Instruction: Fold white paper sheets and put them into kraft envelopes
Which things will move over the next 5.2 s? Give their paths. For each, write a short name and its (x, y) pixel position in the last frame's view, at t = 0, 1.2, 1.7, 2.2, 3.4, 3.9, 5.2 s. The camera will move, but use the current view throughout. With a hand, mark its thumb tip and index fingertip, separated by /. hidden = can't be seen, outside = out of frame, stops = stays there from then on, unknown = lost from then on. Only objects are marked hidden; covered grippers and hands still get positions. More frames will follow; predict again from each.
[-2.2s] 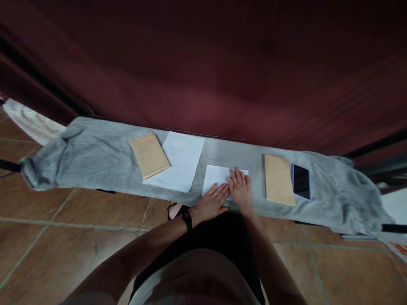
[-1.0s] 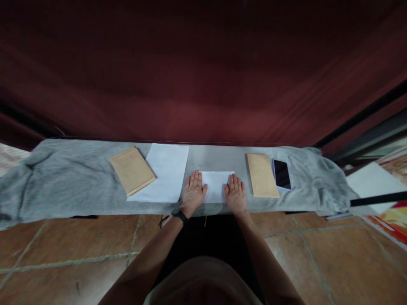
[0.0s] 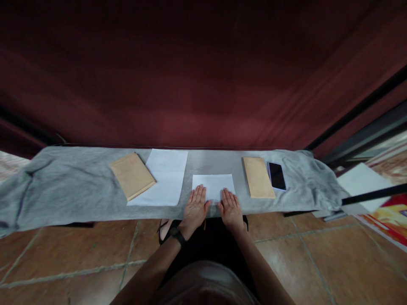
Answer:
folded white paper sheet: (214, 189) (214, 189) (213, 187) (204, 187) (214, 184) (213, 189) (213, 189)
left hand: (208, 202)/(205, 189) (214, 206)/(213, 194) (207, 202)/(209, 191) (195, 190)/(200, 186) (201, 188)/(195, 175) (197, 192)/(200, 180) (206, 205)/(201, 191)
right hand: (220, 205)/(222, 192) (235, 194)/(233, 195) (221, 197)/(218, 200) (210, 207)/(209, 191) (229, 189)/(227, 189) (227, 195)/(227, 187) (225, 206)/(227, 193)

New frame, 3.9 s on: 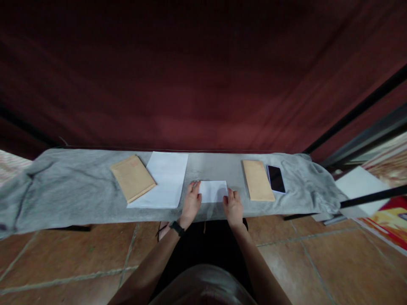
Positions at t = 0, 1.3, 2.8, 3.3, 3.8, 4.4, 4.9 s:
left hand: (197, 195)/(200, 182) (206, 207)/(201, 194) (208, 196)/(207, 184) (205, 195)/(199, 184) (213, 200)/(212, 188) (209, 202)/(209, 190) (203, 200)/(200, 187)
right hand: (227, 197)/(227, 189) (225, 208)/(227, 196) (213, 193)/(214, 183) (221, 194)/(224, 184) (225, 195)/(227, 185) (214, 200)/(216, 188) (220, 201)/(225, 189)

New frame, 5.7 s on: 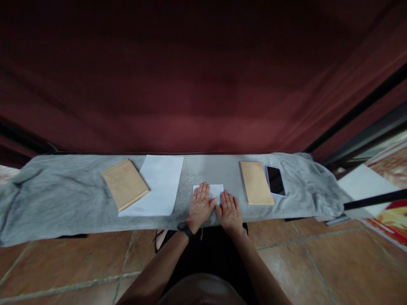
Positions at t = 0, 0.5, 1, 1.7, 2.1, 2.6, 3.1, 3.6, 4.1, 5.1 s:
left hand: (214, 200)/(208, 186) (206, 199)/(203, 187) (205, 199)/(205, 187) (203, 197)/(199, 186) (202, 190)/(202, 184) (203, 185)/(204, 185) (201, 210)/(207, 208) (204, 207)/(207, 202) (211, 201)/(206, 189) (204, 203)/(195, 190)
right hand: (219, 207)/(222, 195) (211, 197)/(211, 188) (209, 198)/(210, 187) (217, 199)/(221, 187) (217, 199)/(220, 188) (225, 196)/(227, 185) (227, 207)/(223, 194) (212, 209)/(210, 198) (213, 209)/(214, 197) (219, 209)/(222, 196)

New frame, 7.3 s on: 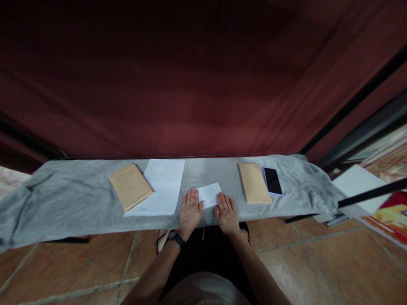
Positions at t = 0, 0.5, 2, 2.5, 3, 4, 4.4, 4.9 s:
left hand: (201, 203)/(197, 191) (209, 202)/(208, 192) (206, 200)/(203, 189) (202, 209)/(203, 200) (192, 208)/(200, 200) (204, 199)/(205, 188) (203, 198)/(202, 188) (201, 199)/(197, 188)
right hand: (218, 208)/(217, 196) (218, 208)/(218, 196) (211, 196)/(213, 186) (215, 196)/(215, 187) (216, 196)/(215, 189) (207, 196)/(206, 189) (207, 196)/(208, 187) (211, 197)/(213, 187)

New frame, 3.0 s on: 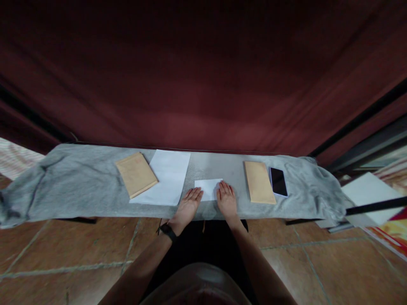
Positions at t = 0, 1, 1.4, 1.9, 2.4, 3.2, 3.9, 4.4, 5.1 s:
left hand: (195, 201)/(203, 193) (208, 193)/(209, 182) (207, 192)/(206, 182) (204, 193)/(201, 182) (202, 194)/(199, 183) (210, 202)/(208, 190) (216, 203)/(216, 192) (211, 196)/(208, 184) unknown
right hand: (219, 192)/(219, 184) (210, 191)/(210, 183) (211, 191)/(212, 182) (215, 192)/(217, 182) (218, 194)/(221, 184) (218, 195)/(221, 184) (219, 195)/(221, 185) (220, 195)/(221, 184) (211, 191)/(209, 182)

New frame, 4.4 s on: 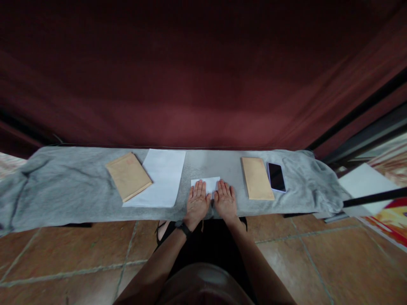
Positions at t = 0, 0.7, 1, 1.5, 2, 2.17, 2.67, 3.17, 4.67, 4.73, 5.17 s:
right hand: (217, 194)/(218, 183) (207, 190)/(206, 180) (209, 190)/(210, 180) (212, 192)/(213, 181) (215, 193)/(216, 182) (216, 193)/(217, 183) (219, 196)/(220, 185) (224, 197)/(223, 187) (225, 198)/(224, 188) (225, 198)/(224, 188) (219, 196)/(218, 187)

